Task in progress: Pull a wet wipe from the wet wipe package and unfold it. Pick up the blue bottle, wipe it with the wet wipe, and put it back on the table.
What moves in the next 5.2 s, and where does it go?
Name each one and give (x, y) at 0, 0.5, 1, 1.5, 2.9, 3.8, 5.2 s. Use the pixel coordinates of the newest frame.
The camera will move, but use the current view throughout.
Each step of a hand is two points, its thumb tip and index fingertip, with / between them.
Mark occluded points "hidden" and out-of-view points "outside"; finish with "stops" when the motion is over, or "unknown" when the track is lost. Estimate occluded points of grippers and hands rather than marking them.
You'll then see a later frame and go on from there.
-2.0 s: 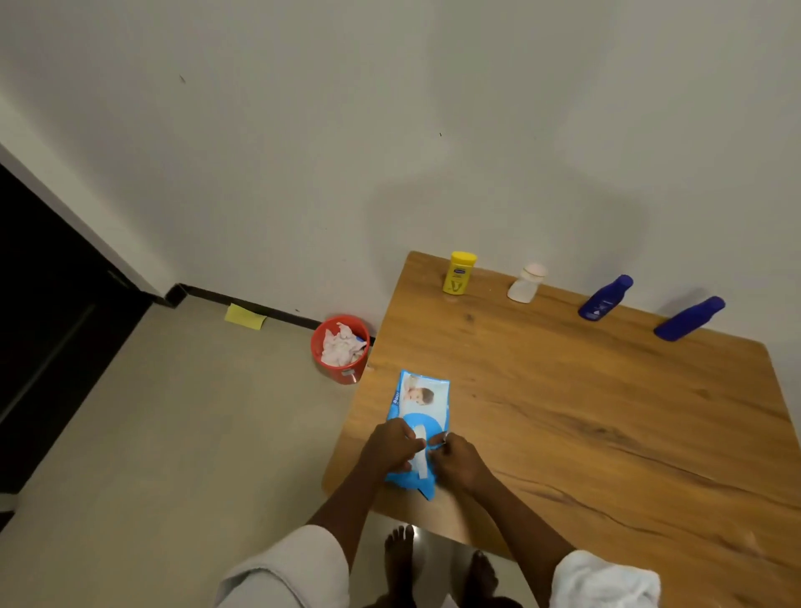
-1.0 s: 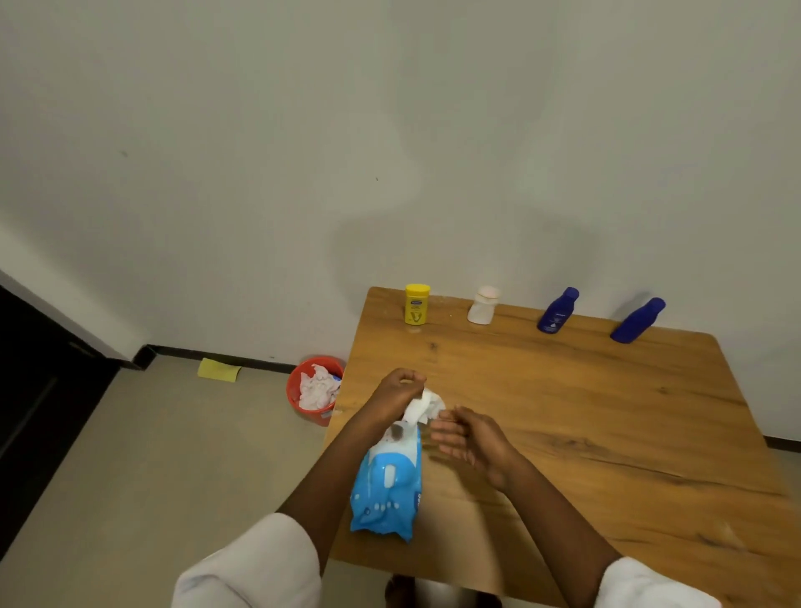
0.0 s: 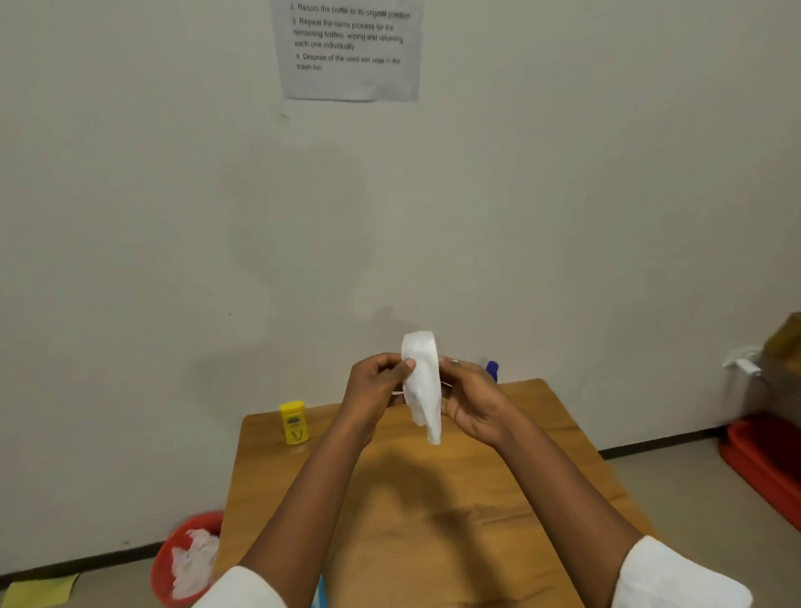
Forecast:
white wet wipe: (423, 382) (499, 362) (535, 357) (523, 366) (548, 397) (574, 422) (409, 394)
blue lotion bottle: (492, 371) (492, 371) (492, 371) (492, 371) (492, 371) (501, 379) (410, 378)
left hand: (410, 363)/(414, 363) (487, 337)/(483, 341) (509, 328)/(506, 332) (516, 344)/(506, 353) (539, 386)/(533, 386) (506, 375)/(498, 375) (403, 391)/(424, 383)
right hand: (435, 361)/(422, 365) (507, 345)/(490, 347) (539, 337)/(521, 337) (529, 336)/(522, 328) (559, 376)/(541, 386) (590, 406)/(561, 417) (426, 437)/(417, 398)

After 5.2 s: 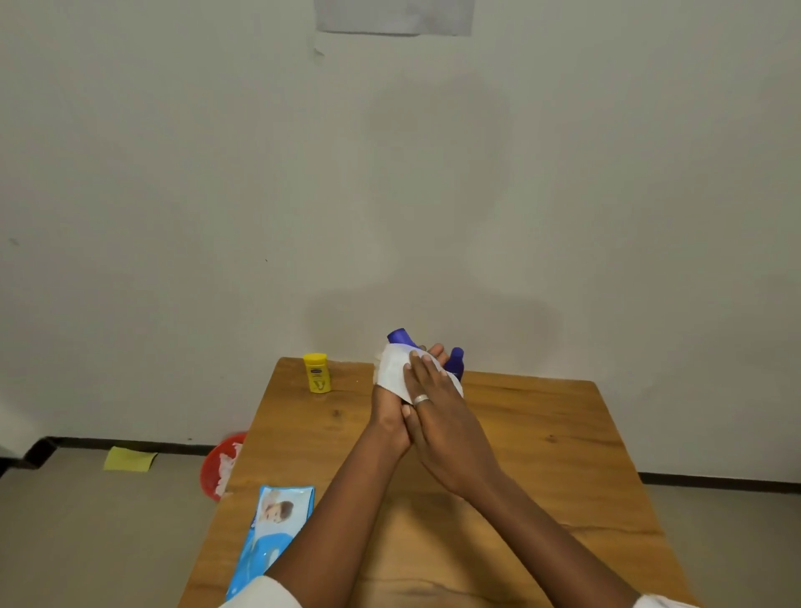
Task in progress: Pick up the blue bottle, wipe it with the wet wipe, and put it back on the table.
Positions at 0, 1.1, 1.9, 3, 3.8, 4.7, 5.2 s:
white wet wipe: (400, 371) (449, 352) (485, 362) (441, 360) (481, 344) (503, 399) (564, 321)
blue lotion bottle: (412, 355) (441, 369) (469, 363) (431, 348) (458, 331) (490, 327) (476, 365)
left hand: (402, 366)/(428, 363) (436, 347)/(468, 353) (474, 334)/(472, 343) (420, 332)/(461, 339) (481, 303)/(484, 309) (521, 308)/(507, 300) (515, 353)/(487, 298)
right hand: (411, 420)/(411, 378) (431, 399)/(461, 343) (477, 388)/(481, 360) (429, 413)/(451, 352) (476, 371)/(487, 328) (515, 363)/(496, 359) (585, 328)/(580, 305)

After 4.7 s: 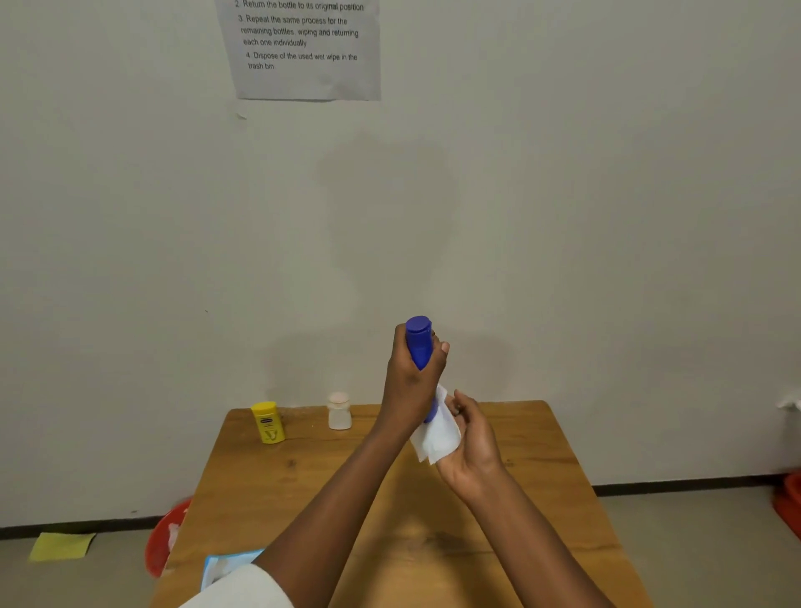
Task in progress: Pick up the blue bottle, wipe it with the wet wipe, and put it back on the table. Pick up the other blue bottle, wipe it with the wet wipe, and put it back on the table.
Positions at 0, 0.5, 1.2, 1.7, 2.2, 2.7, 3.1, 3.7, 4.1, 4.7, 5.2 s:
white wet wipe: (438, 432) (485, 351) (423, 369) (438, 373) (466, 372) (483, 370) (484, 481) (496, 394) (489, 408) (496, 417) (511, 458)
blue lotion bottle: (422, 362) (413, 400) (427, 414) (435, 407) (447, 388) (431, 405) (456, 445) (478, 388) (473, 401) stops
left hand: (444, 342)/(432, 335) (444, 386)/(417, 334) (446, 398)/(458, 417) (452, 411)/(455, 372) (442, 404)/(441, 364) (436, 410)/(436, 402) (458, 447)/(454, 432) (476, 395)/(474, 384) (468, 409)/(469, 396) (462, 417)/(458, 404) (421, 407)/(398, 387)
right hand: (447, 395)/(429, 393) (503, 356)/(497, 334) (442, 366)/(440, 361) (453, 368)/(450, 364) (458, 374)/(456, 364) (497, 356)/(490, 361) (476, 443)/(469, 444) (487, 394)/(490, 394) (483, 406)/(483, 405) (497, 409)/(498, 404) (515, 448)/(515, 455)

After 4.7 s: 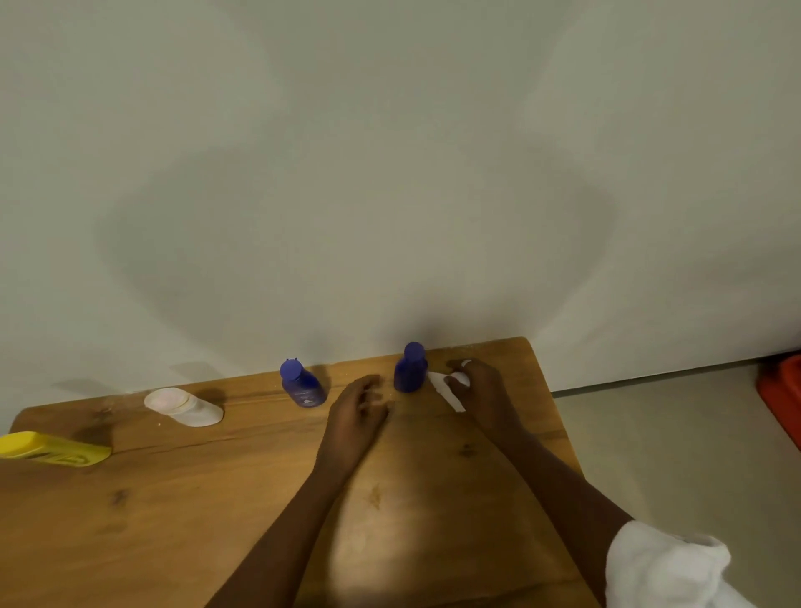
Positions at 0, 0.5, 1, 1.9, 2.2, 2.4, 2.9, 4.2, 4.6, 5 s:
white wet wipe: (448, 389) (465, 464) (436, 554) outside outside outside outside hidden hidden hidden
blue lotion bottle: (302, 384) (297, 382) (277, 495) outside outside outside outside outside outside outside
left hand: (388, 406)/(383, 380) (319, 395)/(283, 359) (269, 450)/(285, 447) outside outside outside outside outside outside/(108, 601) outside/(90, 600)
right hand: (449, 377)/(452, 364) (473, 448)/(472, 457) (437, 530)/(434, 535) outside outside outside outside unknown

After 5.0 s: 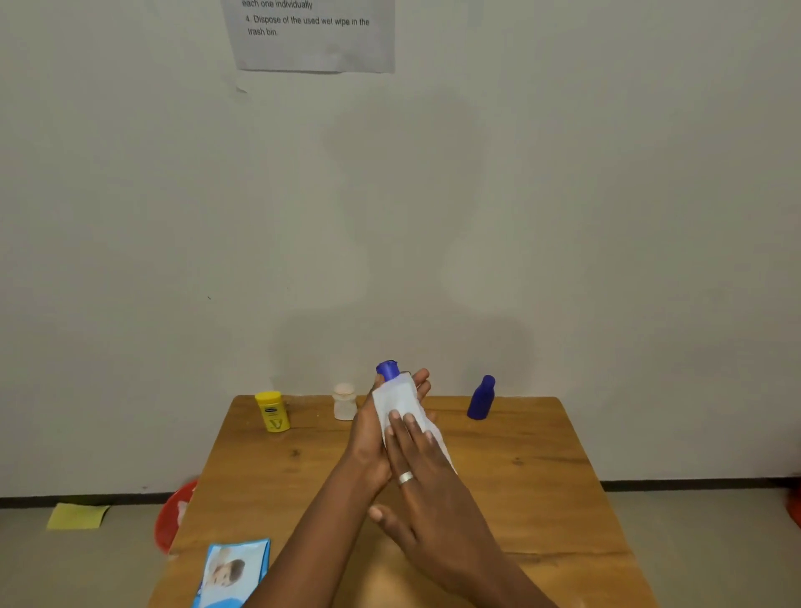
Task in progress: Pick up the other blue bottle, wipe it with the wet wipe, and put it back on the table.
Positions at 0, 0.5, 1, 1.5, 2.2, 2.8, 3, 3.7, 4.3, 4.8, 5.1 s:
white wet wipe: (403, 407) (417, 430) (441, 440) (448, 449) (418, 347) (428, 384) (465, 441) (432, 446) (432, 407) (431, 409) (443, 420)
blue lotion bottle: (398, 402) (398, 387) (423, 372) (429, 379) (430, 396) (410, 400) (387, 446) (402, 421) (411, 377) (415, 384) (416, 386)
left hand: (390, 379)/(424, 379) (388, 358)/(405, 349) (449, 353)/(428, 330) (451, 358)/(432, 338) (454, 398)/(445, 362) (438, 405)/(422, 372) (399, 425)/(404, 410) (398, 437)/(399, 423) (405, 391)/(406, 384) (406, 400)/(408, 393) (384, 425)/(382, 418)
right hand: (370, 504)/(390, 420) (403, 467)/(424, 408) (439, 416)/(435, 410) (450, 419)/(447, 418) (439, 379)/(420, 358) (458, 387)/(441, 364) (488, 409)/(474, 410) (411, 432)/(419, 424) (421, 390)/(424, 395) (426, 398)/(426, 402) (445, 412)/(449, 404)

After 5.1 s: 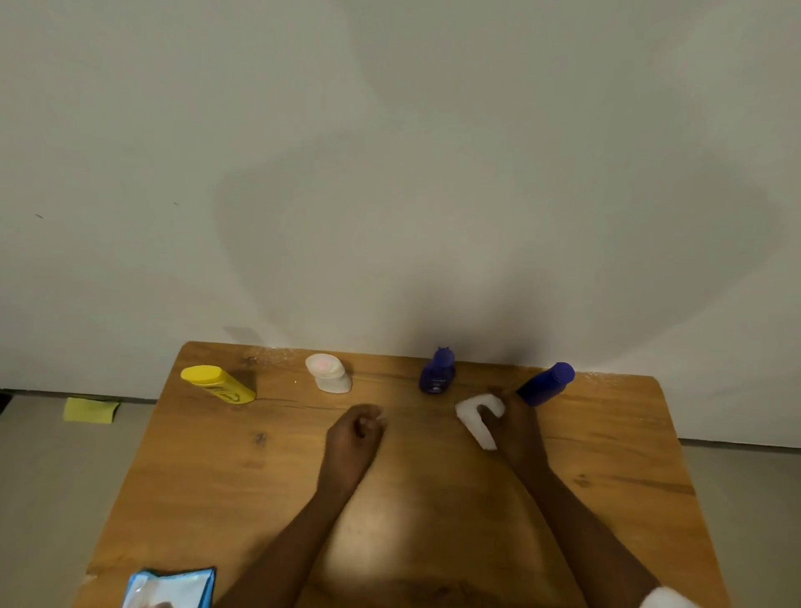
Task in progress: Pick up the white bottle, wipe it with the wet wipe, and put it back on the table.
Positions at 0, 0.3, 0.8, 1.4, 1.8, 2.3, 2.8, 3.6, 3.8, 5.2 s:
white wet wipe: (477, 415) (513, 519) outside outside outside outside outside hidden hidden outside
white bottle: (328, 374) (328, 374) (341, 406) outside outside outside outside outside hidden outside
left hand: (384, 422)/(382, 409) (335, 407)/(289, 365) (329, 383)/(336, 379) outside/(315, 593) outside outside outside outside outside unknown
right hand: (481, 406)/(489, 390) (513, 499)/(513, 499) (504, 589)/(502, 590) outside outside outside outside unknown

